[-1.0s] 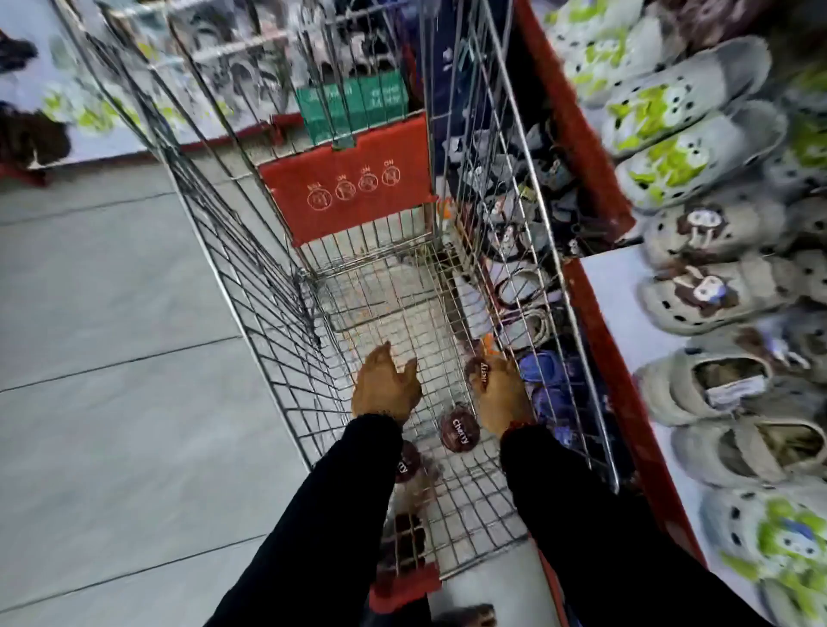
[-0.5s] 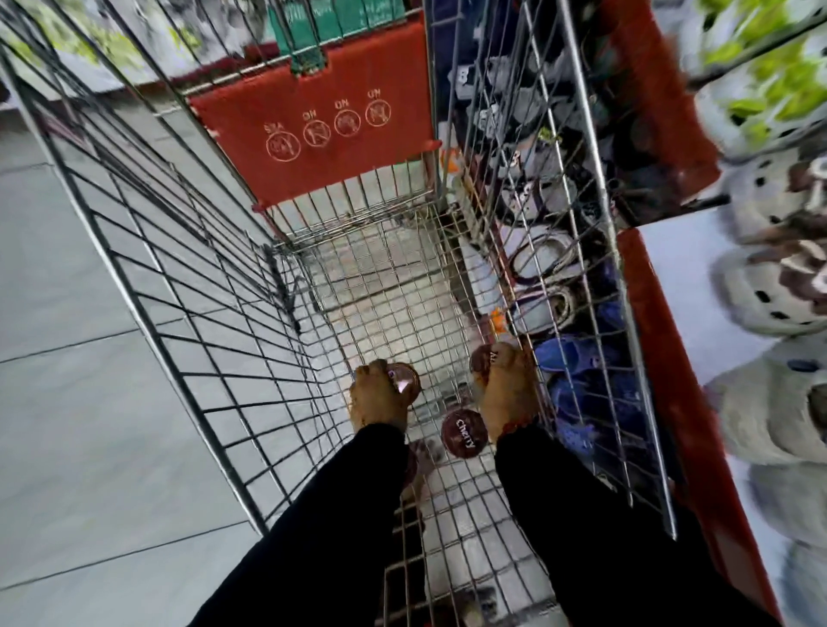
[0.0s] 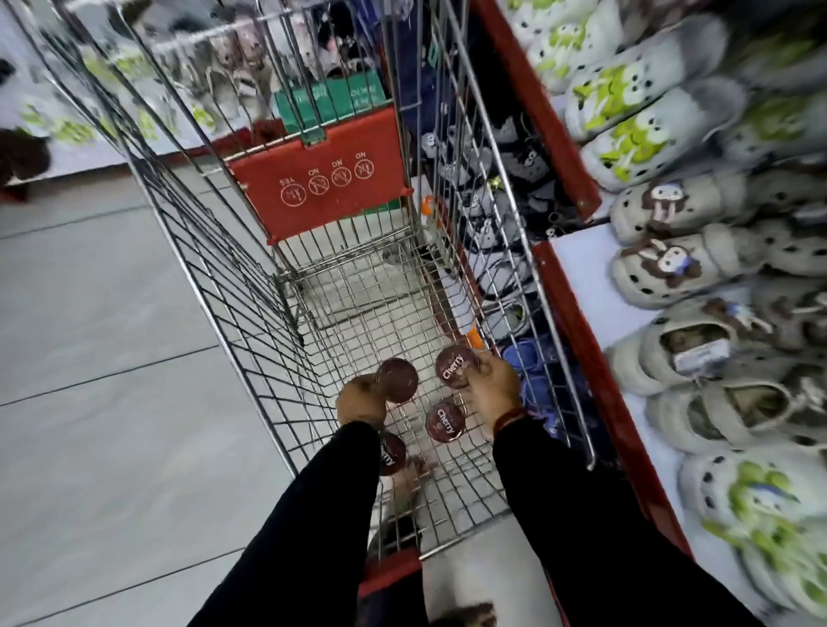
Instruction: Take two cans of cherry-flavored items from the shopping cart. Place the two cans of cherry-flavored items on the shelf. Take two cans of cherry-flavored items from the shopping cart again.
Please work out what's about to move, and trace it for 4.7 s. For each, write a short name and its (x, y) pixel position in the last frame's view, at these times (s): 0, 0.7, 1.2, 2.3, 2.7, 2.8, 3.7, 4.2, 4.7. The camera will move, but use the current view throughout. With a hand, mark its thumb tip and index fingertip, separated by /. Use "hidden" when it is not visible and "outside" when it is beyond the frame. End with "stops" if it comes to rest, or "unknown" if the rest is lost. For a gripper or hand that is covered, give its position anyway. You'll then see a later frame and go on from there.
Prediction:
round maroon Cherry tin: (397, 380) (795, 460) hidden hidden hidden hidden hidden hidden hidden
round maroon Cherry tin: (456, 366) outside hidden hidden hidden hidden hidden hidden hidden
left hand: (388, 374)/(383, 383) (754, 449)/(691, 395) unknown
right hand: (465, 368)/(472, 358) outside unknown

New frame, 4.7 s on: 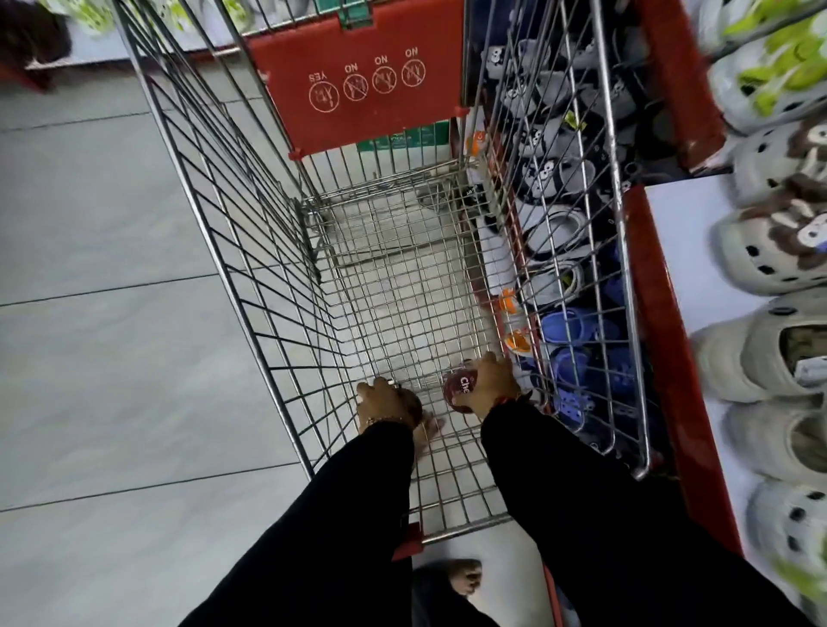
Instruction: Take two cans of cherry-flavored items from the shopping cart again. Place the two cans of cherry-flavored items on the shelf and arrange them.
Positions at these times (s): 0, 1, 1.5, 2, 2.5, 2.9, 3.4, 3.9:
round maroon Cherry tin: (407, 406) (603, 431) hidden hidden hidden hidden hidden hidden
round maroon Cherry tin: (463, 388) outside hidden hidden hidden hidden hidden hidden
left hand: (417, 405)/(384, 394) (517, 372)/(505, 334) unknown
right hand: (457, 400)/(484, 370) outside unknown

